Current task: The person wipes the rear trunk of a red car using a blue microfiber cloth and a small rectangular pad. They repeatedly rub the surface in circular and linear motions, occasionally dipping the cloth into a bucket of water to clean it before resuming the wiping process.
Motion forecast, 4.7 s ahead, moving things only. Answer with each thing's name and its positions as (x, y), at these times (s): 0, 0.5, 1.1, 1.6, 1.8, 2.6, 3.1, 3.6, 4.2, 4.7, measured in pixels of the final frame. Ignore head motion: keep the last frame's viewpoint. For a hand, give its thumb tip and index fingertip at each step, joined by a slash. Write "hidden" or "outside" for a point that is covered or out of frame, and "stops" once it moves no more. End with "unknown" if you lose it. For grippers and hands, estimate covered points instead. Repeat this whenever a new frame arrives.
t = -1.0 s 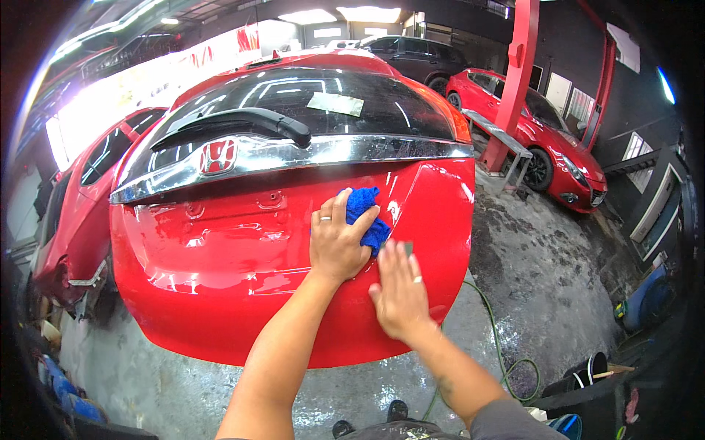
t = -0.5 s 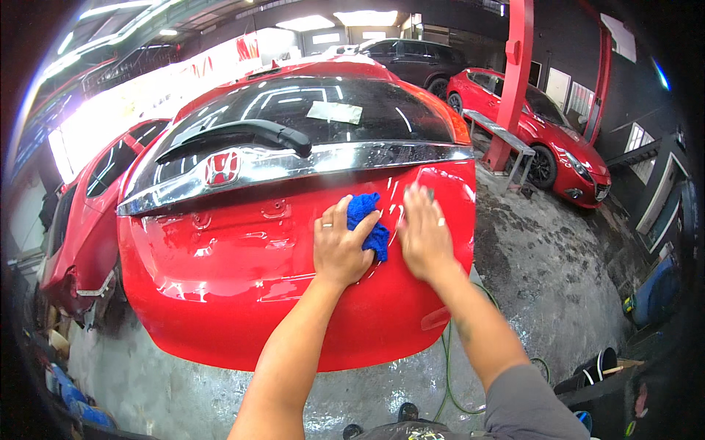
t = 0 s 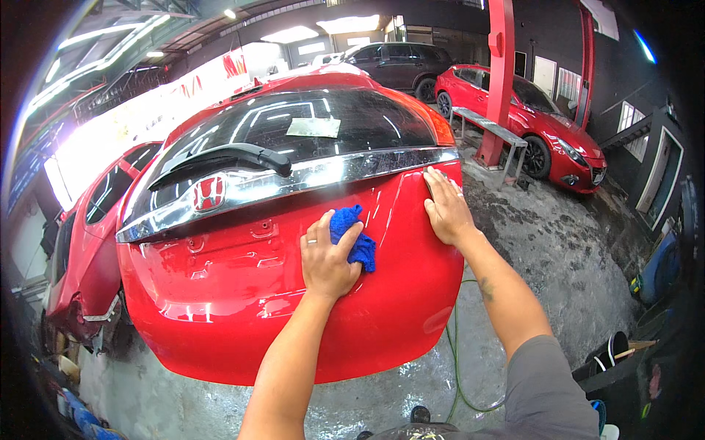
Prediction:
small gray rectangular pad: (437, 179) (411, 182) (434, 179) (425, 181) hidden hidden hidden hidden hidden hidden
right hand: (425, 203)/(426, 173) (405, 213)/(400, 181) (427, 203)/(423, 175) (425, 209)/(416, 177) (454, 189)/(454, 169) (450, 214)/(451, 193) (450, 189)/(453, 168) (448, 190)/(447, 165) (457, 176)/(455, 163) (451, 194)/(456, 172)

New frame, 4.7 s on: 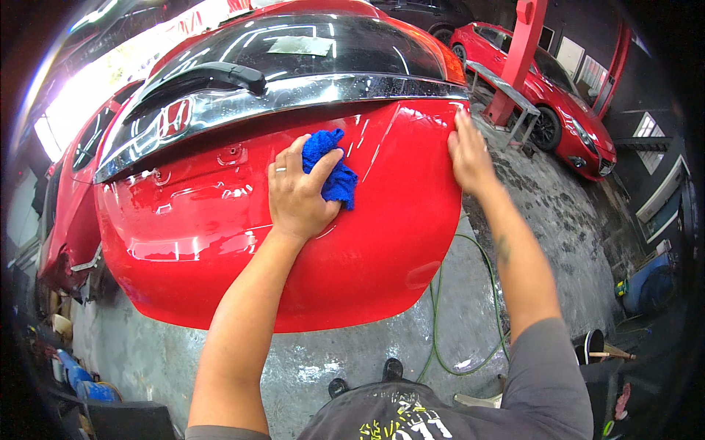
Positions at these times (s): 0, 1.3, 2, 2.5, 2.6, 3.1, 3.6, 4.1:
small gray rectangular pad: hidden hidden (436, 130) (406, 161) (382, 228) (371, 206) (416, 136) (413, 124)
left hand: (329, 188)/(339, 151) (323, 194)/(327, 159) unknown
right hand: (450, 137)/(458, 115) (417, 226)/(419, 190) (417, 148)/(425, 122) (378, 192)/(392, 156) (359, 267)/(368, 229) (345, 243)/(356, 202) (382, 154)/(403, 125) (380, 141)/(399, 111)

